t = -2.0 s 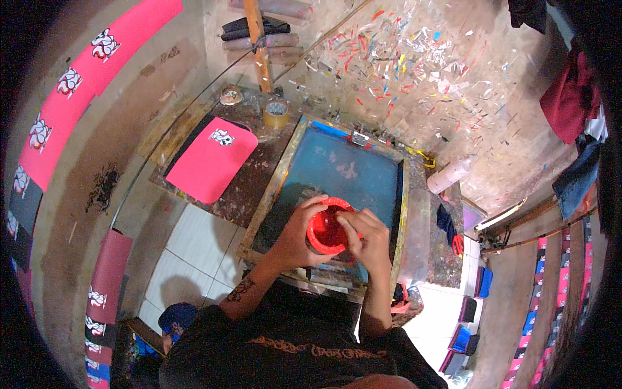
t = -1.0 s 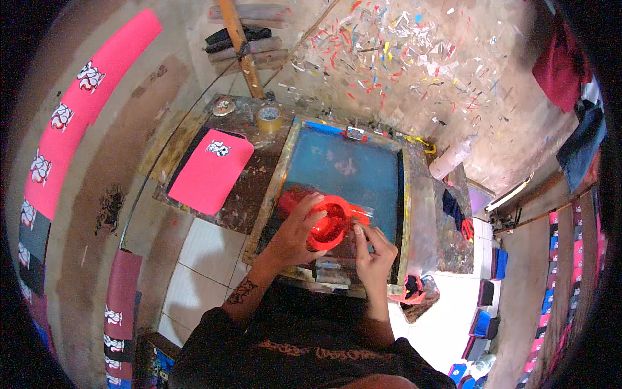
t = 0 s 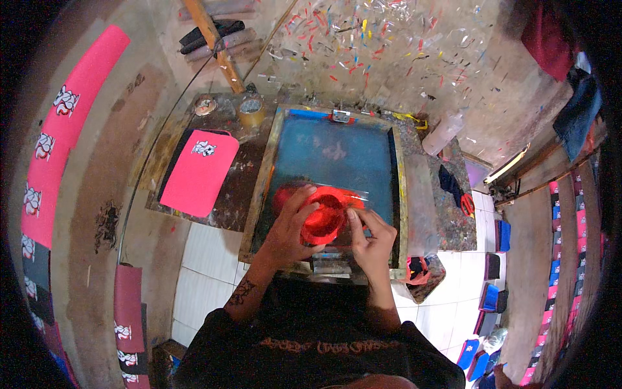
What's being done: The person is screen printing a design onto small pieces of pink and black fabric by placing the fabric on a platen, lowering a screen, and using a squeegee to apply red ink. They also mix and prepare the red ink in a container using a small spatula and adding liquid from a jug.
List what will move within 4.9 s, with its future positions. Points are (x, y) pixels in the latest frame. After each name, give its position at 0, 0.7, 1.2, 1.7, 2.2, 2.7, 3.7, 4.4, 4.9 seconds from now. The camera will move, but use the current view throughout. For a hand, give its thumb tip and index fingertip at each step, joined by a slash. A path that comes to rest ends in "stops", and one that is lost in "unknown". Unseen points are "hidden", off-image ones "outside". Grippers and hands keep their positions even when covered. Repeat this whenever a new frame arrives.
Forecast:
red ink cup: (322, 216) (342, 194) (418, 105) (405, 102) (417, 122) stops
wooden screen printing frame with blue mesh: (330, 185) (330, 185) (330, 185) (330, 185) (330, 185) (325, 193) (336, 81) (341, 66) (348, 59)
squeegee: (333, 264) (333, 264) hidden hidden hidden (327, 263) (395, 34) (395, 4) outside
left hand: (323, 242)/(318, 203) (347, 220)/(338, 168) (422, 118)/(410, 84) (407, 112)/(400, 87) (393, 121)/(402, 94) (293, 279)/(290, 247) (225, 186)/(216, 178) (209, 185)/(208, 179) (213, 181)/(212, 175)
right hand: (346, 216)/(345, 211) (376, 217)/(385, 205) (435, 281)/(432, 280) (437, 184)/(446, 182) (396, 229)/(405, 222) (322, 279)/(329, 261) (396, 80)/(405, 26) (397, 43)/outside (380, 48)/(395, 13)

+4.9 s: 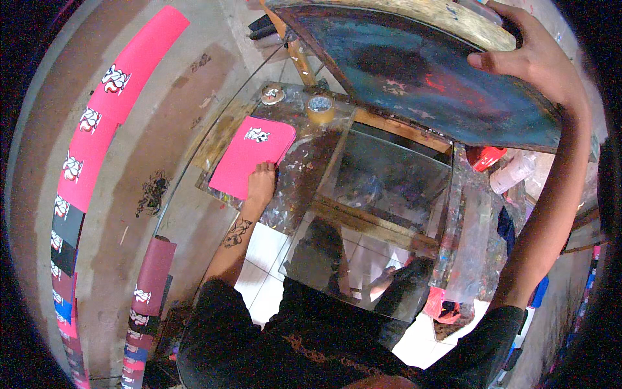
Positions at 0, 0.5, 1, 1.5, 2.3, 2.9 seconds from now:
wooden screen printing frame with blue mesh: (428, 70) (429, 70) (427, 70) (426, 68) (440, 83) (452, 76)
pink fabric piece with cat print: (253, 158) (251, 157) (251, 157) (250, 156) (303, 200) (359, 249)
left hand: (268, 174)/(268, 167) (270, 173)/(264, 171) (269, 172)/(266, 165) (262, 169)/(264, 164) (324, 215)/(320, 216) (405, 268)/(406, 259)
right hand: (471, 72)/(487, 29) (466, 68)/(488, 29) (468, 63)/(491, 29) (473, 70)/(489, 27) (484, 59)/(489, 32) (462, 85)/(479, 55)

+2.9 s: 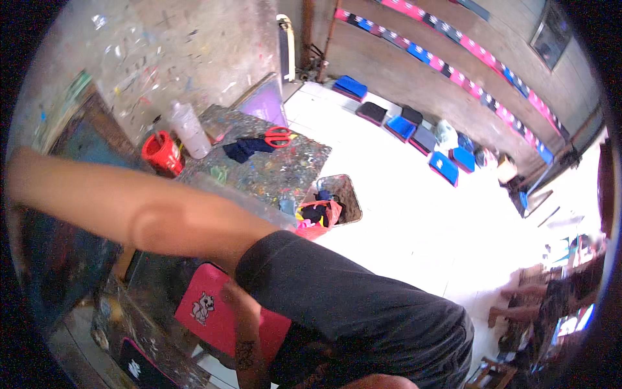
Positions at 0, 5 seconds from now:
pink fabric piece with cat print: (228, 319) (258, 317)
transparent plastic film sheet: (243, 199) (215, 288)
left hand: (261, 271)/(253, 267) (244, 337)/(209, 324)

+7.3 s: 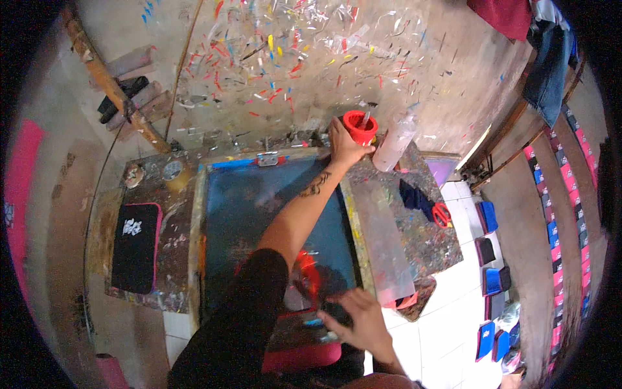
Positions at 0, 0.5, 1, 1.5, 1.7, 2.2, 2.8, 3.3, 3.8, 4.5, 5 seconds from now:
red ink cup: (360, 128) (368, 116) (258, 289) (247, 294) (248, 287) (224, 259) (202, 260) (215, 261) (246, 262) (361, 124) (365, 130)
small ink spatula: (365, 119) (378, 111) (269, 291) (257, 301) (265, 294) (278, 269) (295, 269) (307, 275) (275, 264) (377, 119) (379, 121)
squeegee: (303, 326) (303, 326) (303, 326) (303, 326) (303, 326) (303, 326) (303, 326) (303, 326) (303, 326) (288, 329) (296, 296)
left hand: (372, 151)/(335, 119) (378, 140)/(355, 101) (276, 306)/(246, 250) (265, 304)/(232, 261) (265, 296)/(234, 255) (245, 275)/(209, 234) (230, 276)/(193, 235) (239, 278)/(203, 234) (258, 281)/(243, 234) (373, 136)/(362, 114) (373, 144)/(352, 114)
right hand: (323, 316)/(336, 303) (382, 281)/(393, 275) (290, 278)/(313, 286) (289, 284)/(301, 299) (292, 274)/(298, 293) (331, 256)/(332, 281) (331, 258)/(340, 269) (343, 275)/(357, 282) (313, 247)/(334, 251) (289, 341)/(282, 327) (282, 317)/(277, 299)

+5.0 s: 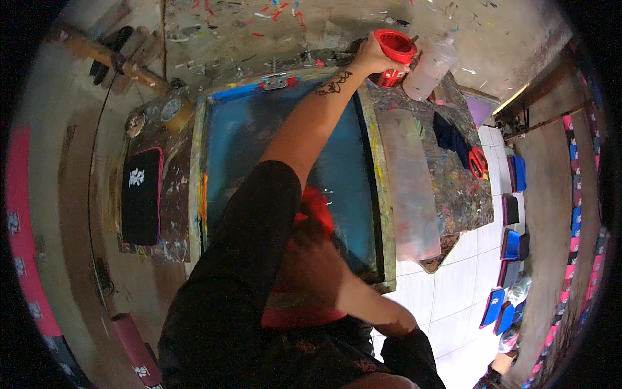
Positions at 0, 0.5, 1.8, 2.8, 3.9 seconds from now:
red ink cup: (394, 51) (385, 67) stops
squeegee: (303, 243) (273, 185) (283, 241) (292, 278) hidden
pink fabric piece with cat print: (301, 316) (301, 316) (301, 316) (301, 316) (227, 282)
left hand: (403, 68)/(377, 33) (228, 195)/(221, 158) (228, 287)/(218, 270) (253, 299)/(233, 278) (202, 262)/(200, 244)
right hand: (284, 269)/(280, 248) (272, 201)/(274, 180) (286, 251)/(275, 234) (283, 301)/(285, 280) unknown

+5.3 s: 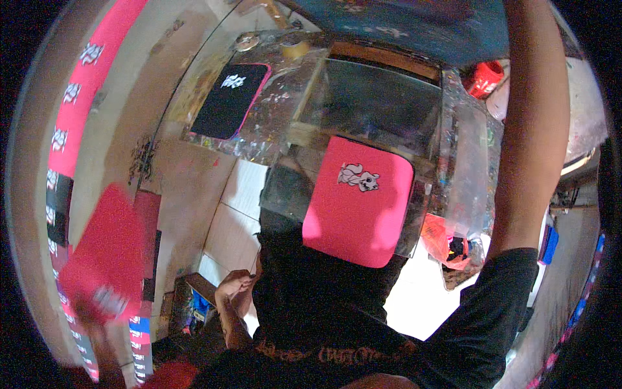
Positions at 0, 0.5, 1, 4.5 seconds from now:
pink fabric piece with cat print: (358, 201) (358, 201) (349, 174) hidden
transparent plastic film sheet: (468, 165) (475, 173) (384, 160) hidden
left hand: (249, 275)/(251, 275) (484, 254)/(493, 234) (340, 207)/(347, 158) unknown

